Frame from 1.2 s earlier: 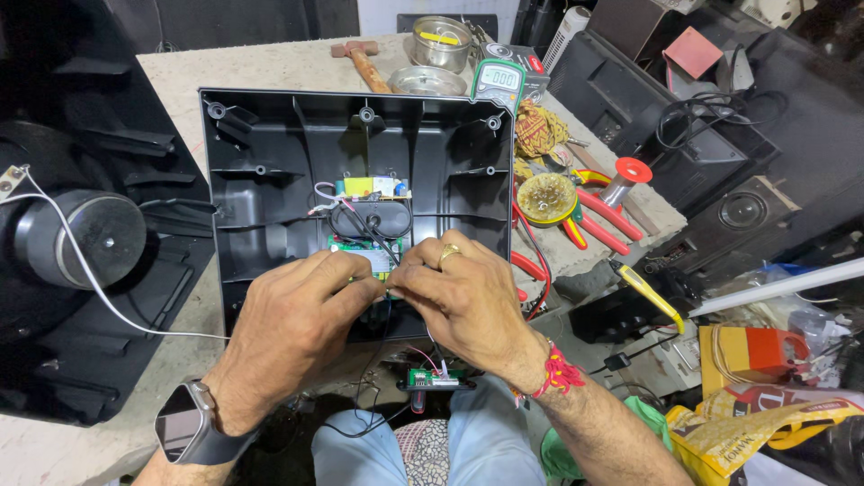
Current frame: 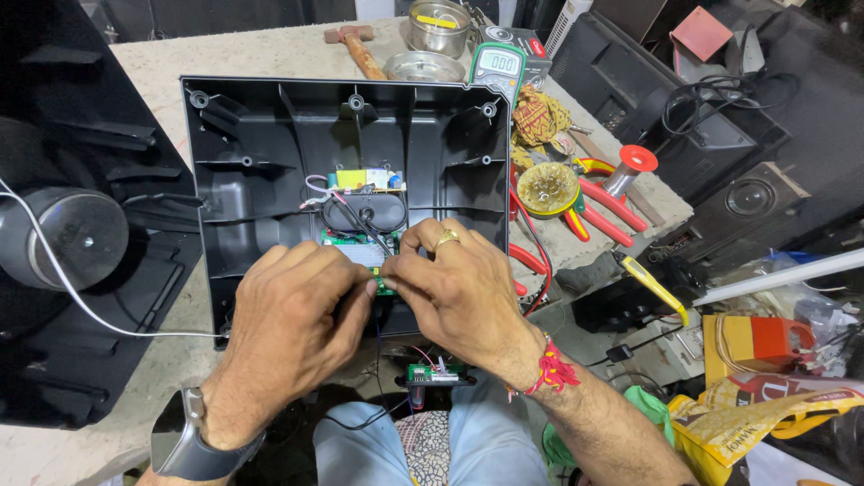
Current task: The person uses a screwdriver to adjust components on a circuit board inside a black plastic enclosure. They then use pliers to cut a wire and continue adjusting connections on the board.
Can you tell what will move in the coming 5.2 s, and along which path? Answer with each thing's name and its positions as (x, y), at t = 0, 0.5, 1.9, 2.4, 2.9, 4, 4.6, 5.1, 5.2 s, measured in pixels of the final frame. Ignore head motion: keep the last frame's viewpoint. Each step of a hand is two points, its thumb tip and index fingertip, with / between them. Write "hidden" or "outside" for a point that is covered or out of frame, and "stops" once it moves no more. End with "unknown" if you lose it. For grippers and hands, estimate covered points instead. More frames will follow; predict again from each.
left hand: (368, 287)/(358, 283) (373, 292)/(359, 287) (368, 284)/(365, 278) (370, 289)/(368, 281) (354, 291)/(356, 293) (386, 287)/(365, 298) (391, 289)/(371, 303) stops
right hand: (393, 285)/(390, 270) (392, 298)/(398, 264) (404, 302)/(399, 261) (396, 293)/(384, 275) (420, 274)/(419, 240) (479, 259)/(487, 234) (488, 262)/(498, 235) (517, 265)/(525, 238) (556, 242)/(565, 219)

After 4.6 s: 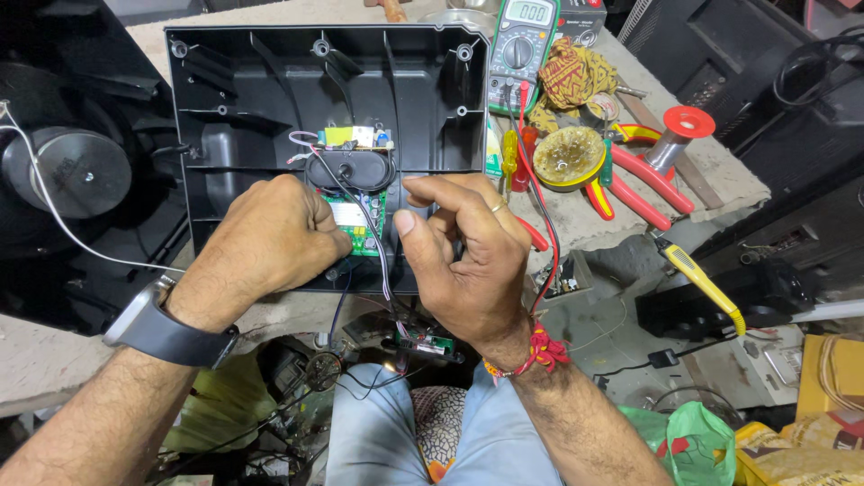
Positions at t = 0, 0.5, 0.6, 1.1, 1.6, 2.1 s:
yellow-handled screwdriver: (509, 157) (509, 157) (509, 157) (497, 149) (585, 170) (412, 259)
left hand: (340, 245)/(316, 256) (342, 241)/(316, 252) (345, 240)/(318, 254) (332, 241)/(311, 251) (330, 231)/(315, 236) (333, 232)/(318, 232)
right hand: (405, 216)/(415, 185) (435, 220)/(445, 190) (484, 197)/(496, 171) (536, 186)/(507, 166) (630, 135)/(601, 118) (433, 274)/(423, 239)

